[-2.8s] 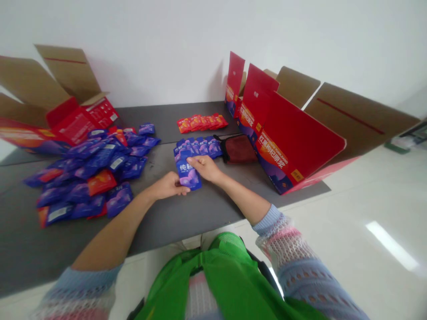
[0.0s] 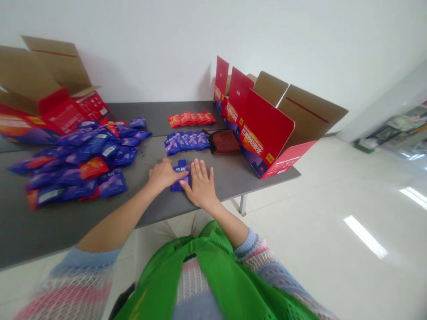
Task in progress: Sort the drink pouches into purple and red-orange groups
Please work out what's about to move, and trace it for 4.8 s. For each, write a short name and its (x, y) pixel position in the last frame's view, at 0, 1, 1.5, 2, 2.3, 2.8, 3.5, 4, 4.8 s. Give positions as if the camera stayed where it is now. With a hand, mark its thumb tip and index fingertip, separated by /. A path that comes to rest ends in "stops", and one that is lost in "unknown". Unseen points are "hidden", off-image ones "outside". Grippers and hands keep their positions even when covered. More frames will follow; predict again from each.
purple drink pouch: (180, 176) (159, 149) stops
purple drink pouch: hidden hidden hidden hidden hidden (102, 144) (131, 145) (184, 143) (181, 146)
left hand: (188, 172)/(172, 164) (160, 141)/(148, 141) (160, 141)/(159, 138) (125, 144)/(117, 146) (120, 153)/(106, 150) (115, 160)/(110, 159) (110, 149)/(108, 157) (177, 154)/(178, 159) unknown
right hand: (181, 182)/(193, 165) (191, 185)/(190, 180) (191, 185)/(190, 180) (192, 185)/(191, 180) (192, 184)/(190, 180) (191, 184)/(190, 180) (186, 178)/(182, 172) (180, 142)/(184, 146) (175, 151)/(180, 159)

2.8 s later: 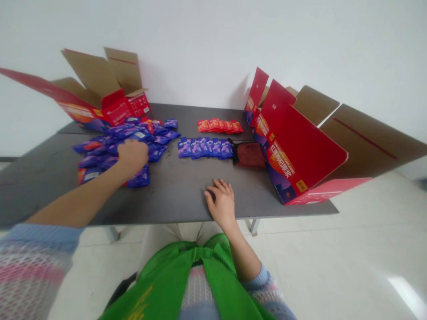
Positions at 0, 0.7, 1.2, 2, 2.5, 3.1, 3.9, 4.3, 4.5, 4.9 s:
purple drink pouch: (139, 138) (161, 144) (208, 150) (204, 152) (211, 155) (206, 153) (200, 151) (194, 167) (196, 178) (198, 178)
left hand: (145, 154)/(142, 152) (143, 145)/(141, 151) (200, 159)/(199, 164) unknown
right hand: (207, 192)/(207, 187) (204, 185)/(201, 178) (205, 148)/(208, 153) (198, 156)/(201, 164) (215, 146)/(215, 161) (199, 159)/(205, 161) (198, 157)/(196, 171) (189, 173)/(198, 181) (193, 162)/(204, 175) (194, 161)/(203, 174)

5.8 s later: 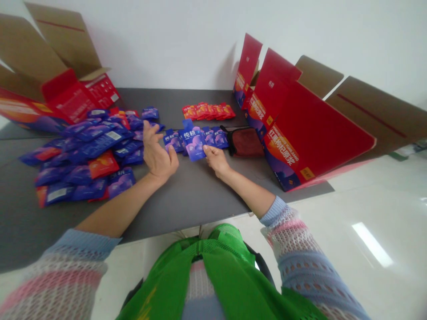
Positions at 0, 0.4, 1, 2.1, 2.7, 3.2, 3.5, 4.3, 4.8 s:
purple drink pouch: (195, 142) (203, 140) (216, 137) (212, 139) stops
purple drink pouch: hidden hidden hidden hidden hidden hidden (84, 127) (157, 154) (172, 167)
left hand: (171, 146)/(166, 136) (170, 151)/(173, 148) (175, 155)/(177, 154) (163, 158)/(159, 157) (100, 136)/(78, 137) (106, 140)/(92, 139) (114, 137)/(90, 132) (150, 157)/(150, 153) (169, 171)/(162, 172)

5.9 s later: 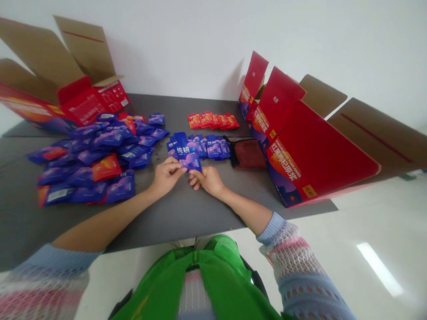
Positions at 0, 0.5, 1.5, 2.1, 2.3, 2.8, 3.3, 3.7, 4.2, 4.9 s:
purple drink pouch: (187, 155) (190, 157) (190, 156) (194, 160) (192, 160) (197, 163) (216, 147) (210, 145) (209, 145) (210, 149)
left hand: (186, 168)/(185, 172) (187, 171)/(184, 175) (187, 171)/(185, 172) (190, 174)/(189, 177) (188, 178)/(188, 180) (189, 176)/(187, 179) (190, 182)/(185, 184) (189, 181)/(184, 184) (182, 171)/(179, 174) (128, 147)/(116, 146)
right hand: (186, 171)/(190, 180) (189, 171)/(188, 182) (190, 173)/(192, 166) (193, 177)/(197, 188) (186, 179)/(194, 190) (191, 172)/(196, 172) (223, 141)/(219, 143) (210, 142)/(216, 141) (212, 143)/(217, 144) (199, 162)/(198, 162)

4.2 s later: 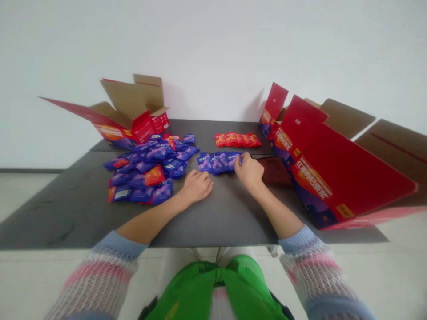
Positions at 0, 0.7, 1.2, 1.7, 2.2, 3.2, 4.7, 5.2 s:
purple drink pouch: hidden (161, 152) (188, 160) (220, 168) (215, 169) (212, 174) (205, 197) (205, 184)
left hand: (210, 183)/(207, 186) (169, 161)/(159, 160) (174, 160)/(173, 167) (213, 186)/(216, 183) (211, 190)/(214, 193) (206, 191)/(202, 199) unknown
right hand: (237, 159)/(241, 160) (225, 175)/(223, 176) (219, 178)/(216, 180) (215, 178)/(219, 184) (213, 180)/(217, 187) (208, 191)/(209, 198) (208, 190)/(209, 190) (207, 192)/(213, 195)

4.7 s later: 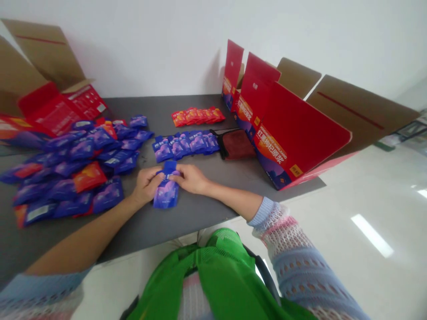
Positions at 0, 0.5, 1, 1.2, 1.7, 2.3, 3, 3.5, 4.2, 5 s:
purple drink pouch: (167, 187) (162, 172) (166, 178) (167, 176) (167, 167) (169, 161) (170, 158) (189, 145) stops
right hand: (169, 178)/(171, 178) (168, 181)/(176, 182) (174, 168)/(176, 170) (176, 164)/(175, 165) (169, 172)/(176, 174) (170, 178)/(177, 170) (172, 171)/(182, 178) (187, 148)/(192, 158) (176, 130)/(183, 127) (177, 162)/(181, 147)

